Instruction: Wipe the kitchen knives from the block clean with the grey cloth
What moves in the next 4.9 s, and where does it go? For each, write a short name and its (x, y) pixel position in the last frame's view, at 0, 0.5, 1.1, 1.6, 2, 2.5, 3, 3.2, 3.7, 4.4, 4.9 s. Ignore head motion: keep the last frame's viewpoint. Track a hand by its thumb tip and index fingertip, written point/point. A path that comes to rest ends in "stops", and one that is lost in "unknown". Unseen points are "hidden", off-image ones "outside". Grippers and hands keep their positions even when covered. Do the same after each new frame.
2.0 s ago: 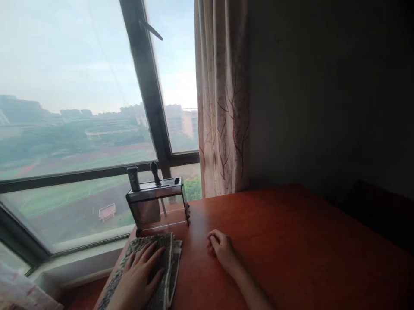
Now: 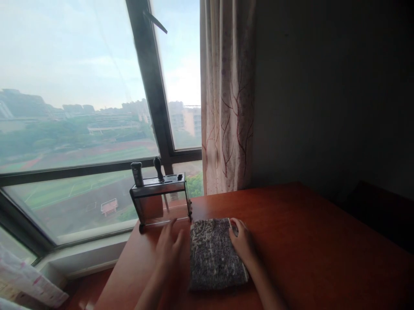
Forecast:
clear knife block with metal top: (161, 201) (162, 202) (184, 199) (207, 197) stops
cleaver with black handle: (148, 201) (148, 202) (171, 200) (195, 196) stops
left hand: (180, 230)/(176, 219) (144, 204)/(131, 193) (164, 207)/(155, 192) (192, 208)/(183, 188) (191, 209)/(183, 192) (189, 233)/(185, 227) (198, 235)/(196, 238) (200, 235)/(198, 233) (206, 244)/(202, 226) (199, 245)/(200, 230) (197, 235)/(196, 224)
right hand: (232, 228)/(229, 219) (183, 205)/(188, 182) (204, 201)/(207, 179) (226, 197)/(229, 178) (230, 200)/(233, 182) (240, 225)/(243, 211) (232, 236)/(237, 221) (228, 238)/(231, 220) (234, 238)/(235, 215) (238, 229)/(220, 236) (229, 244)/(222, 238)

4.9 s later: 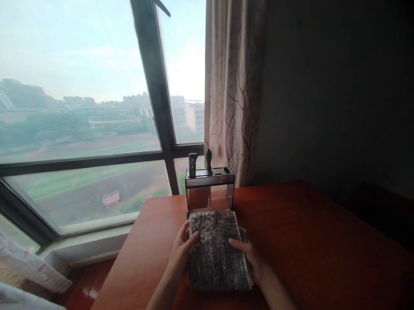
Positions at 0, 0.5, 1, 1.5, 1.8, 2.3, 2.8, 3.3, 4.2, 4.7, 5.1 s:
grey folded cloth: (218, 251) (220, 254) (218, 255) (222, 244) (222, 243) (226, 240) (222, 242) (222, 242) (229, 243) (240, 236) (245, 235)
cleaver with black handle: (198, 190) (198, 190) (198, 190) (198, 190) (198, 190) (198, 189) (198, 179) (197, 146) (211, 208) (219, 218) (224, 217)
left hand: (199, 231)/(197, 220) (200, 231)/(200, 222) (202, 233)/(200, 220) (183, 192)/(179, 186) (190, 165)/(184, 158) (202, 165)/(198, 164) (197, 151)/(194, 154) (191, 108)/(188, 110) (174, 193)/(176, 195) (184, 223)/(184, 220) (193, 228)/(201, 229)
right hand: (231, 241)/(224, 235) (241, 235)/(224, 240) (230, 249)/(221, 245) (232, 238)/(224, 238) (229, 240)/(225, 238) (233, 238)/(225, 235) (230, 239)/(223, 236) (231, 238)/(223, 235) (245, 233)/(232, 229) (250, 224)/(237, 219) (254, 224)/(243, 215)

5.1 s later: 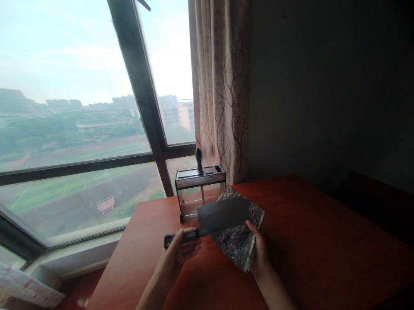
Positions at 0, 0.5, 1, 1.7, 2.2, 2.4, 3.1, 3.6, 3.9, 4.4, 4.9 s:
grey folded cloth: (237, 233) (237, 230) (238, 226) (243, 218) (247, 219) (246, 220) (237, 224) (245, 229) (242, 226) (241, 221) (251, 212)
cleaver with black handle: (217, 217) (214, 206) (216, 204) (216, 202) (216, 203) (216, 202) (214, 201) (219, 205) (216, 203) (225, 210) (229, 214)
left hand: (186, 231)/(194, 231) (189, 234)/(194, 225) (193, 235)/(197, 226) (192, 235)/(198, 225) (190, 235)/(198, 226) (189, 235)/(197, 226) (188, 234)/(197, 225) (192, 235)/(200, 227) (189, 235)/(197, 225) (204, 242)/(207, 229) (204, 240)/(209, 231)
right hand: (247, 221)/(237, 213) (247, 222)/(236, 216) (245, 219)/(237, 212) (262, 221)/(251, 212) (267, 222)/(255, 215) (263, 227)/(254, 221) (242, 236)/(244, 227) (248, 221)/(243, 221) (253, 220)/(244, 215) (242, 216)/(236, 212) (257, 201)/(245, 197)

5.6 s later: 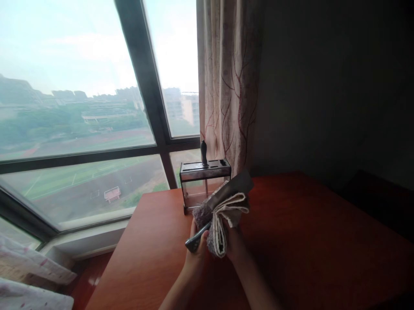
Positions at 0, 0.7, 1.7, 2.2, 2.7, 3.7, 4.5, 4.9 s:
grey folded cloth: (222, 217) (243, 214) (224, 227) (258, 212) (229, 218) hidden (254, 210) (257, 210)
cleaver with black handle: (226, 195) (231, 205) (229, 200) (229, 211) (229, 199) (218, 211) (222, 210) (216, 212)
left hand: (206, 227)/(200, 211) (208, 230)/(203, 209) (202, 228)/(200, 209) (201, 228)/(204, 224) (212, 231)/(207, 222) (186, 220)/(193, 222) (191, 222)/(200, 226) (187, 222)/(190, 224)
right hand: (220, 214)/(219, 210) (243, 207)/(238, 205) (224, 220)/(228, 212) (254, 207)/(252, 202) (228, 215)/(226, 214) unknown

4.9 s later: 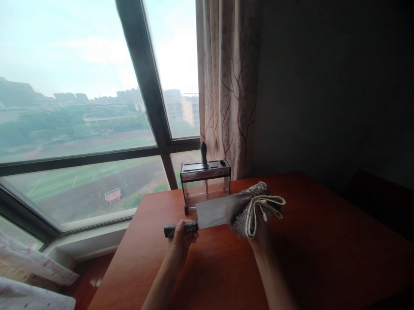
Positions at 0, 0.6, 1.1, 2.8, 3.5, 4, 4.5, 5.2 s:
grey folded cloth: (257, 210) (259, 207) (241, 215) hidden hidden (236, 219) (263, 211) (222, 222)
cleaver with black handle: (217, 212) (217, 212) (213, 201) (227, 203) (233, 204) (225, 204) (228, 212) (229, 202)
left hand: (188, 222)/(191, 225) (187, 221)/(192, 227) (183, 220)/(190, 224) (196, 221)/(197, 211) (205, 226)/(200, 213) (197, 223)/(200, 213) (200, 223)/(203, 214) (206, 225)/(200, 212)
right hand: (256, 204)/(248, 203) (248, 207)/(257, 199) (240, 214)/(238, 207) unknown

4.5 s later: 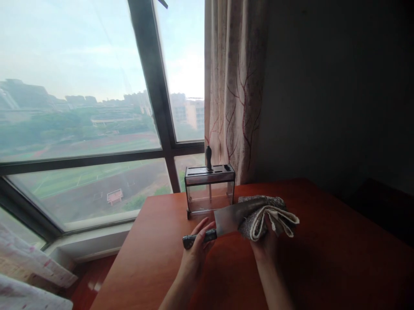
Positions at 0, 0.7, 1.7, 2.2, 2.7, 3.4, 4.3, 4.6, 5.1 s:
grey folded cloth: (268, 218) (225, 228) (253, 224) (252, 238) (250, 256) (225, 234) (224, 255) (222, 242) (222, 260)
cleaver with black handle: (232, 218) (233, 207) (213, 222) (207, 229) (206, 242) (213, 254) (206, 262) (211, 262) (197, 243)
left hand: (203, 228)/(205, 219) (210, 231)/(203, 216) (186, 224)/(189, 227) (178, 206)/(179, 213) (177, 191)/(183, 207) (200, 193)/(203, 206) (192, 195)/(196, 204) (197, 198)/(202, 209) (181, 195)/(186, 203)
right hand: (264, 213)/(262, 208) (223, 224)/(218, 220) (249, 225)/(253, 215) unknown

